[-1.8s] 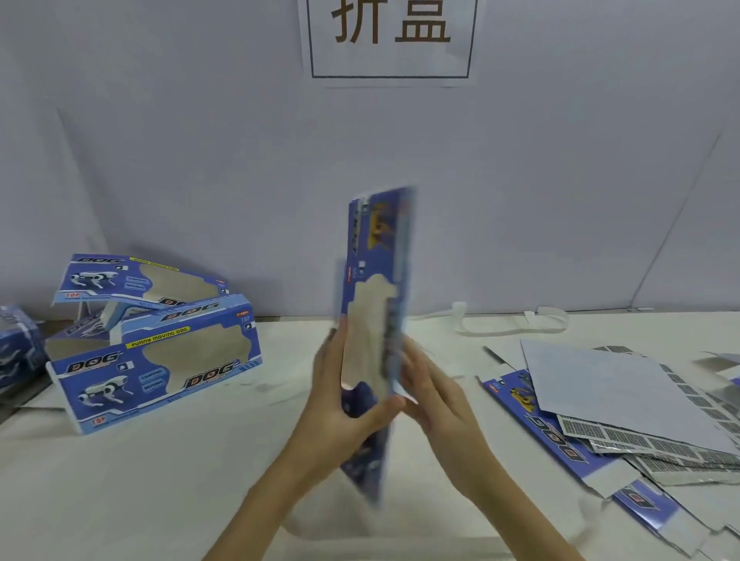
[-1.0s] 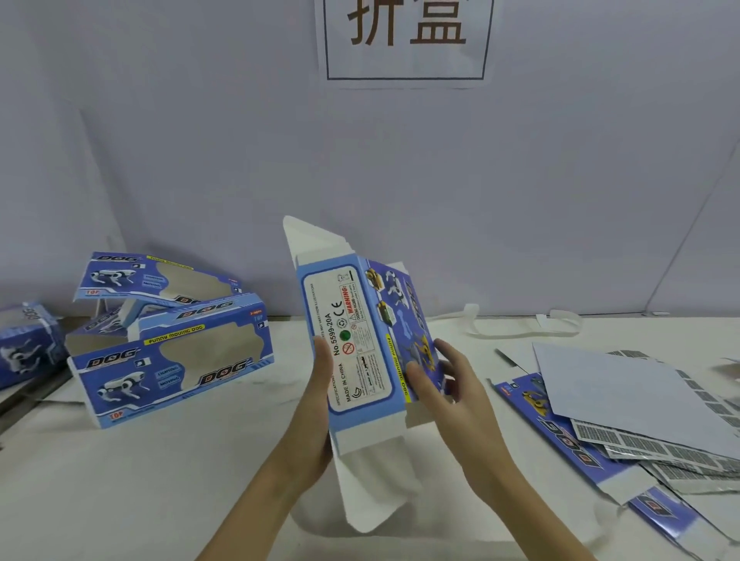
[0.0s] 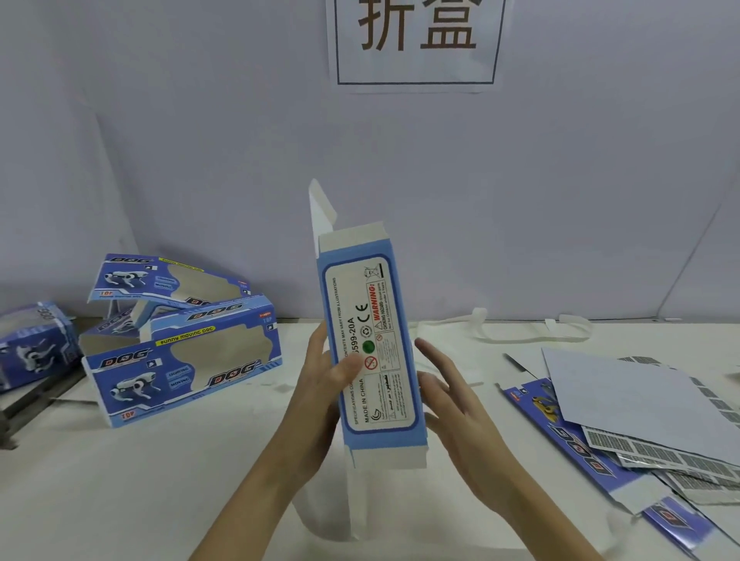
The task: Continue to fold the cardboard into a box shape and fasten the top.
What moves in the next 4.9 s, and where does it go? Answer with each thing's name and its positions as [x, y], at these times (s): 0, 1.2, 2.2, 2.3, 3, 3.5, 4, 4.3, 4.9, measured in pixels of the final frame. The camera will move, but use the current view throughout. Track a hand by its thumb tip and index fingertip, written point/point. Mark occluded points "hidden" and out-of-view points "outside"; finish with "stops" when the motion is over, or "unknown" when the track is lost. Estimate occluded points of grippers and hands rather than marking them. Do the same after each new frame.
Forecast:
blue DOG toy box: [370, 347] [401, 391] [333, 312] [341, 318] [408, 354] [377, 358] [391, 373] [389, 377] [414, 333]
left hand: [366, 357]/[349, 321] [381, 355]/[348, 293] [334, 325]/[265, 292] [340, 330]/[293, 299] [373, 351]/[322, 286] [368, 351]/[306, 268] [362, 354]/[337, 321] [365, 346]/[310, 303] [439, 405]/[369, 301]
right hand: [415, 374]/[416, 335] [432, 348]/[451, 299] [371, 367]/[410, 301] [342, 394]/[377, 318] [431, 368]/[466, 285] [400, 345]/[439, 274] [416, 346]/[431, 316] [412, 344]/[454, 286] [474, 311]/[485, 313]

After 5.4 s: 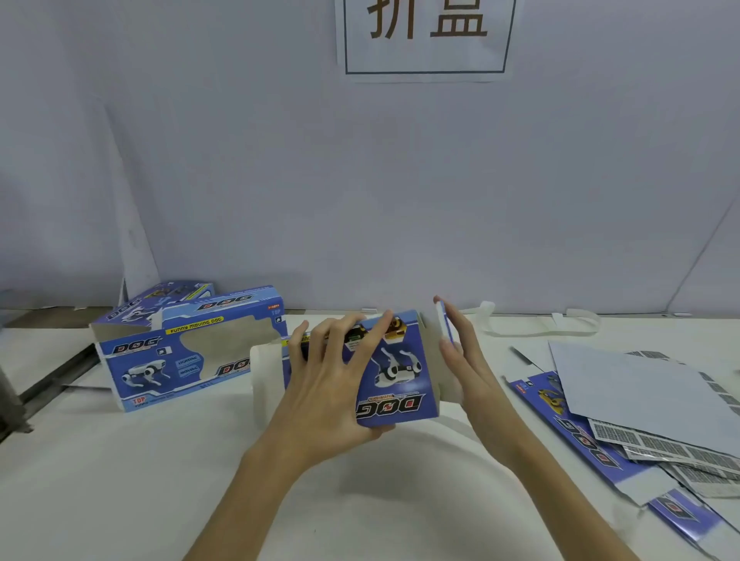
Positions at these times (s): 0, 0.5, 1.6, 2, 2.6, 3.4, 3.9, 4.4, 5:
blue DOG toy box: [364, 370] [369, 364] [366, 366] [358, 357] [363, 345] [391, 346] [375, 347] [366, 349] [375, 350]
left hand: [405, 419]/[381, 313] [418, 408]/[384, 312] [413, 414]/[391, 314] [405, 395]/[367, 300] [410, 380]/[359, 293] [354, 326]/[366, 295] [361, 341]/[344, 317] [355, 339]/[323, 301] [365, 346]/[314, 300]
right hand: [437, 334]/[439, 297] [434, 339]/[435, 299] [435, 329]/[426, 295] [438, 336]/[420, 307] [407, 364]/[423, 325] [382, 392]/[413, 320] [367, 417]/[373, 338] [389, 398]/[416, 316] [397, 364]/[427, 322]

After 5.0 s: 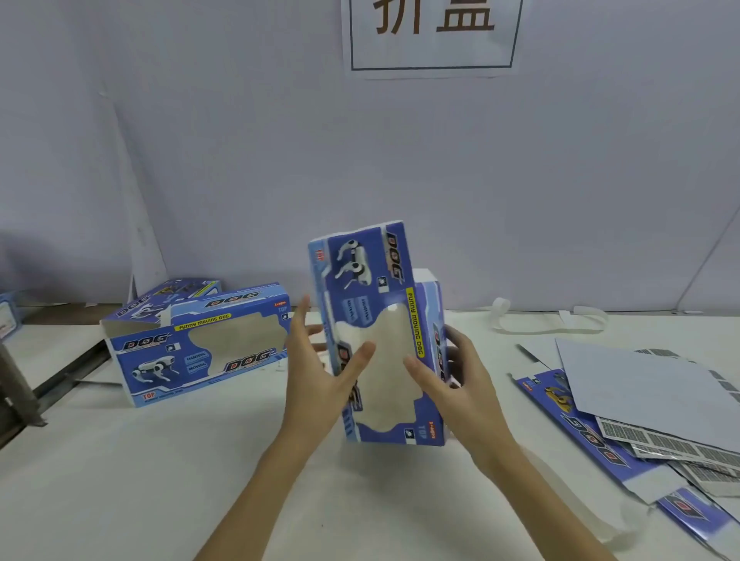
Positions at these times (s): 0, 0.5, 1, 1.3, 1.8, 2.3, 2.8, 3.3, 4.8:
blue DOG toy box: [382, 347] [379, 392] [379, 400] [395, 401] [414, 400] [418, 398] [414, 394] [395, 389] [286, 281]
left hand: [372, 343]/[321, 296] [334, 331]/[371, 343] [370, 346]/[358, 311] [383, 357]/[372, 323] [387, 360]/[359, 310] [371, 345]/[366, 318] [374, 336]/[368, 299] [343, 326]/[362, 302] [280, 331]/[318, 335]
right hand: [404, 360]/[434, 319] [408, 354]/[414, 323] [391, 375]/[433, 302] [414, 358]/[433, 344] [413, 358]/[456, 304] [443, 348]/[432, 325] [451, 340]/[445, 310] [365, 386]/[428, 312] [367, 311]/[373, 301]

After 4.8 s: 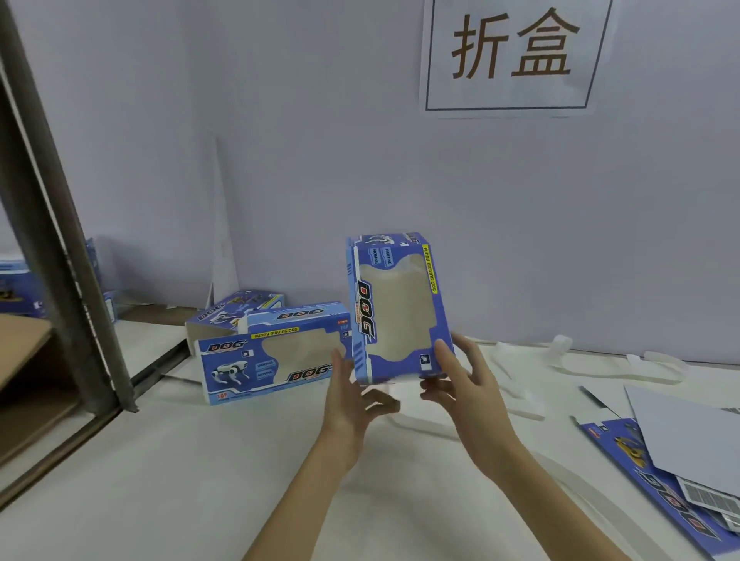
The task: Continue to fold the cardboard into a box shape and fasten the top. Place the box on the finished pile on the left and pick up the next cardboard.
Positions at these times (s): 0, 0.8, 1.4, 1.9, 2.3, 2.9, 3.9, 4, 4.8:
blue DOG toy box: [397, 310] [196, 322] stops
blue DOG toy box cardboard: [650, 477] [650, 477] [696, 505] [687, 494] [585, 402] [469, 405] [461, 338] [458, 342] [510, 325]
left hand: [346, 349]/[378, 356] [364, 360]/[388, 380] [393, 363]/[414, 385] [405, 369]/[424, 394] [474, 393]/[472, 402] [422, 388]/[428, 386] [465, 390]/[395, 326] [466, 395]/[398, 331] [459, 377]/[465, 349]
right hand: [439, 339]/[439, 328] [487, 385]/[473, 377] [611, 452]/[596, 444] [602, 444]/[583, 385] [510, 393]/[499, 365] [501, 411]/[514, 373] [477, 413]/[514, 369] [470, 417]/[508, 371] [465, 411]/[514, 344]

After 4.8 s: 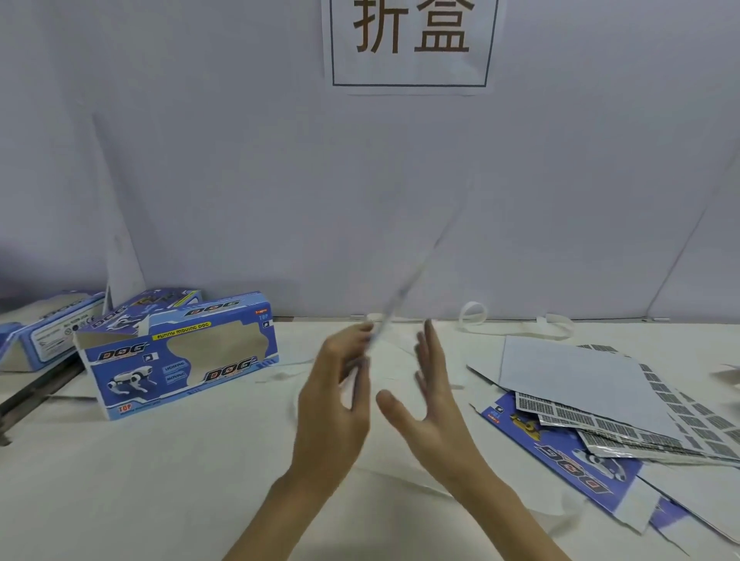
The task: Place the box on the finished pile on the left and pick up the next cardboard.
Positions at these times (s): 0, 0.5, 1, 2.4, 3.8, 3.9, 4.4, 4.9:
blue DOG toy box cardboard: [395, 301] [422, 339] [410, 355] [380, 352] [390, 360] [393, 364] [385, 374] [381, 381]
left hand: [370, 358]/[369, 330] [391, 379]/[349, 320] [408, 401]/[341, 331] [394, 402]/[350, 341] [401, 386]/[325, 321] [385, 372]/[337, 326] [359, 367]/[348, 342] [358, 372]/[349, 345]
right hand: [372, 392]/[423, 320] [459, 348]/[450, 340] [431, 359]/[452, 338] [392, 395]/[396, 363] [434, 362]/[425, 347] [440, 363]/[428, 354] [443, 355]/[444, 339] [434, 304]/[434, 311]

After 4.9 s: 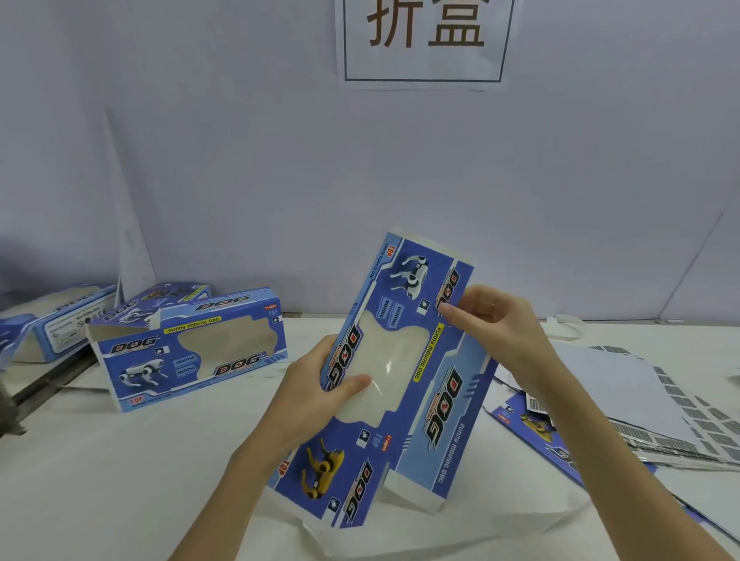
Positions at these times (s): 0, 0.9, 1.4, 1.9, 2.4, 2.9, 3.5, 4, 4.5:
blue DOG toy box cardboard: [395, 379] [421, 355] [419, 363] [407, 347] [399, 359] [389, 352] [393, 340] [376, 338] [393, 329]
left hand: [369, 370]/[360, 342] [377, 438]/[375, 349] [351, 386]/[368, 347] [319, 353]/[329, 342] [322, 354]/[319, 316] [324, 354]/[322, 319] [387, 404]/[334, 304] [378, 403]/[323, 294] [388, 362]/[332, 286]
right hand: [446, 302]/[446, 310] [484, 337]/[479, 336] [490, 338]/[473, 340] [467, 343]/[445, 342] [452, 364]/[435, 359] [442, 360]/[455, 385] [437, 378]/[429, 345] [423, 382]/[412, 349] [451, 328]/[469, 313]

